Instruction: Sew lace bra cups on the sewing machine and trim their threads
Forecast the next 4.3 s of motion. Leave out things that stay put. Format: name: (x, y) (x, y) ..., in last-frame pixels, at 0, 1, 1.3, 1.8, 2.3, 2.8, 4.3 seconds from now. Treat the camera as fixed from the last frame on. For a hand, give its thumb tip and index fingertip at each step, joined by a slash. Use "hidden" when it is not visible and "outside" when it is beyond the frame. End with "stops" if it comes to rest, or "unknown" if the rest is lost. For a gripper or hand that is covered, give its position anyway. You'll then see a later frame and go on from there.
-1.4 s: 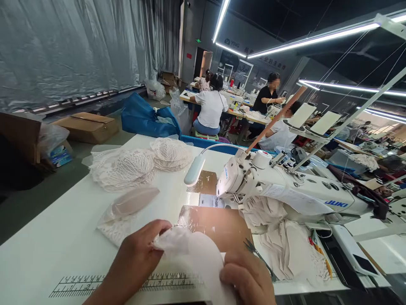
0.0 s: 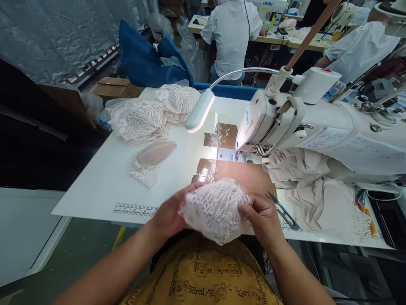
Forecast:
white lace bra cup: (216, 210) (209, 224) (209, 225) (205, 224) (212, 187) (216, 164) (219, 160)
left hand: (196, 195)/(212, 197) (212, 225)/(212, 220) (211, 221)/(213, 211) (214, 201)/(211, 207) unknown
right hand: (239, 204)/(243, 216) (216, 214)/(218, 220) (218, 208)/(221, 215) (223, 216)/(221, 207) (253, 207)/(246, 198) (252, 176)/(242, 175) (245, 173)/(234, 163)

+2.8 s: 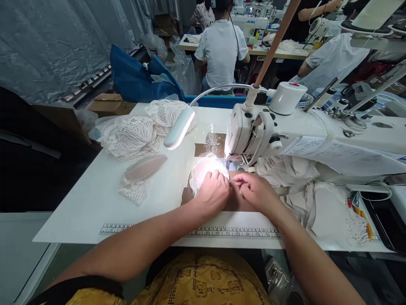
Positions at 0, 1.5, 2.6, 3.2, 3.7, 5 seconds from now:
white lace bra cup: (207, 175) (210, 171) (210, 172) (210, 165) (182, 185) (123, 193)
left hand: (228, 184)/(223, 186) (221, 176)/(227, 172) (222, 174)/(227, 171) (221, 172)/(225, 163) (150, 175)/(152, 166) (155, 214)/(156, 190)
right hand: (242, 186)/(232, 185) (237, 182)/(226, 173) (239, 185)/(226, 179) (238, 184)/(226, 174) (235, 185)/(227, 178) unknown

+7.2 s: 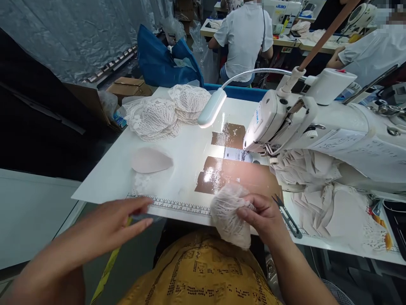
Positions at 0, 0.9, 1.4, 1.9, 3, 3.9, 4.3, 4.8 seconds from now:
white lace bra cup: (231, 215) (213, 218) (216, 217) (213, 193) (224, 163) (225, 154) (224, 150) (220, 183)
left hand: (148, 218)/(155, 203) (217, 208)/(221, 206) (224, 207)/(226, 207) (204, 168)/(200, 177) (242, 169)/(242, 168) (238, 159)/(244, 155) (229, 156)/(236, 153) (225, 171)/(233, 173)
right hand: (238, 211)/(238, 214) (222, 204)/(227, 212) (227, 204)/(228, 206) (241, 193)/(239, 188) (252, 177)/(240, 169) (254, 177)/(242, 165) (253, 175)/(242, 163) (255, 174)/(244, 170)

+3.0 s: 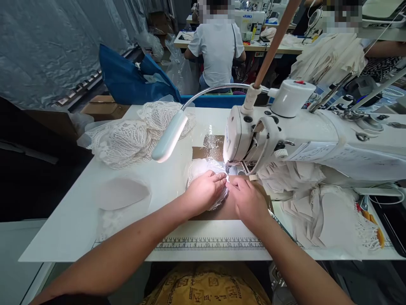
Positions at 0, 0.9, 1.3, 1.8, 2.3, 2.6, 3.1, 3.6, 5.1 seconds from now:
white lace bra cup: (207, 181) (208, 171) (206, 167) (203, 208) (211, 207) (211, 205) (207, 194) (203, 190) (203, 189)
left hand: (226, 187)/(227, 184) (221, 175)/(227, 169) (211, 173)/(219, 168) (205, 195)/(215, 195) (219, 191)/(227, 183) (218, 190)/(225, 179) (214, 184)/(226, 175) (218, 190)/(215, 196) (217, 199)/(226, 197)
right hand: (238, 193)/(226, 185) (240, 192)/(227, 179) (240, 190)/(227, 178) (240, 190)/(228, 186) (238, 190)/(227, 182) (238, 188)/(227, 182) (236, 186)/(228, 177) (242, 190)/(232, 187) (243, 209)/(227, 198)

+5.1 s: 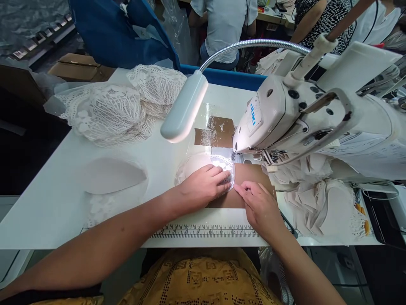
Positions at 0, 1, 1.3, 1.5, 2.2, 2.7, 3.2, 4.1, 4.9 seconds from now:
white lace bra cup: (206, 175) (206, 174) (208, 173) (208, 170) (207, 163) (206, 162) (206, 162) (205, 161) (205, 155)
left hand: (223, 188)/(232, 185) (218, 180)/(227, 173) (219, 179)/(231, 168) (216, 175)/(230, 165) (223, 174)/(230, 172) (228, 170)/(223, 174) (223, 176)/(231, 174) (222, 174)/(231, 168) (217, 159)/(230, 157)
right hand: (249, 198)/(232, 186) (246, 197)/(233, 188) (246, 191)/(233, 183) (245, 188)/(233, 180) (247, 181)/(234, 173) (245, 183)/(231, 176) (245, 187)/(231, 182) (245, 182)/(231, 175) (243, 177)/(230, 165)

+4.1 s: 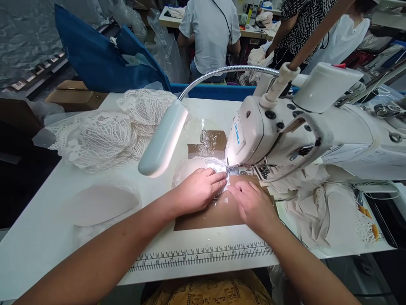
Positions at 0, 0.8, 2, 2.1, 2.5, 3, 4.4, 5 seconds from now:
white lace bra cup: (200, 177) (199, 171) (205, 192) (206, 193) (206, 196) (206, 190) (206, 178) (205, 178)
left hand: (218, 189)/(227, 182) (212, 174)/(226, 170) (220, 189)/(223, 186) (221, 190)/(225, 185) (222, 193)/(225, 184) (222, 190)/(226, 182) (223, 192)/(230, 186) (218, 192)/(227, 185)
right hand: (243, 196)/(228, 188) (241, 190)/(227, 178) (241, 193)/(226, 184) (241, 192)/(227, 184) (242, 192)/(228, 187) (241, 194)/(227, 189) (238, 194)/(228, 189) (239, 192)/(228, 183)

